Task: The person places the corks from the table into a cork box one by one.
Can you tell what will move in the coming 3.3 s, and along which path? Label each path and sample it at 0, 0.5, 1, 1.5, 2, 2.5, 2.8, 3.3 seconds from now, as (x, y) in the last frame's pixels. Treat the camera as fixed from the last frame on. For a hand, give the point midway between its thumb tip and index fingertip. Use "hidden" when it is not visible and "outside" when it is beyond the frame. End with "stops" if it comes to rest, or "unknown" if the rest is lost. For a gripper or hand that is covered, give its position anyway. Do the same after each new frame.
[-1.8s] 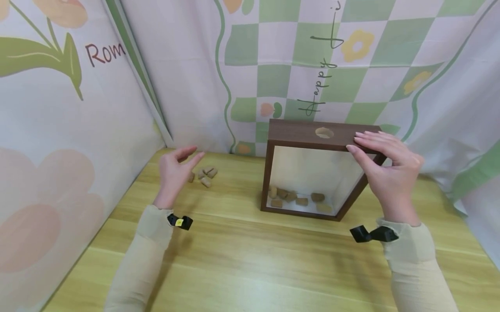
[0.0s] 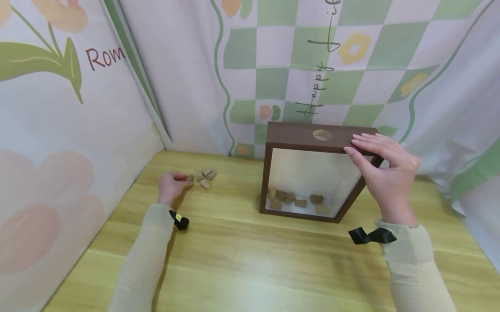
tan cork: (190, 179) (190, 177) (193, 161) (222, 143) (249, 136) (273, 130) (294, 124) (323, 122)
left hand: (201, 179) (200, 177) (204, 161) (228, 143) (256, 137) (279, 129) (300, 123) (330, 118)

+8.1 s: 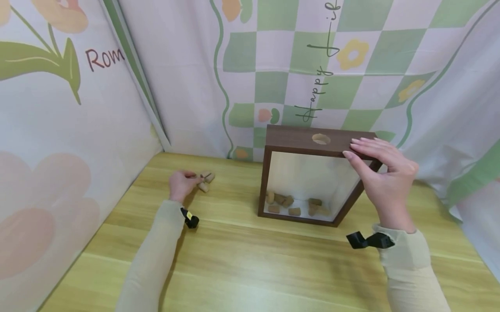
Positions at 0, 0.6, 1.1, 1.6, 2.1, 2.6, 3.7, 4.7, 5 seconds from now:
tan cork: (198, 179) (197, 176) (196, 169) (199, 159) (212, 150) (223, 143) (254, 125) (304, 122) (316, 121)
left hand: (210, 177) (207, 173) (205, 169) (209, 159) (220, 150) (231, 145) (260, 124) (310, 119) (323, 118)

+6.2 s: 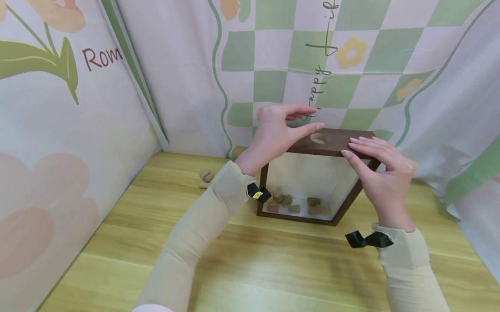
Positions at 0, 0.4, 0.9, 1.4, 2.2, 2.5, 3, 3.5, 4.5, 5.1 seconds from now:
left hand: (329, 119) (304, 112) (257, 115) (233, 137) (216, 173) (214, 180) (214, 184) stops

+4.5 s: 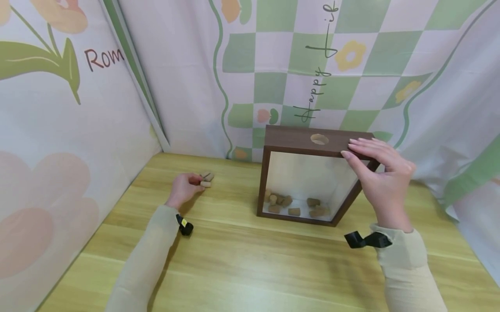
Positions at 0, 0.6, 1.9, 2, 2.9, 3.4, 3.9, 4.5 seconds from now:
tan cork: (205, 184) (206, 186) (223, 156) (228, 152) (281, 126) (313, 129) (321, 129) hidden
left hand: (214, 184) (214, 185) (230, 158) (235, 153) (285, 124) (321, 125) (332, 125) (332, 119)

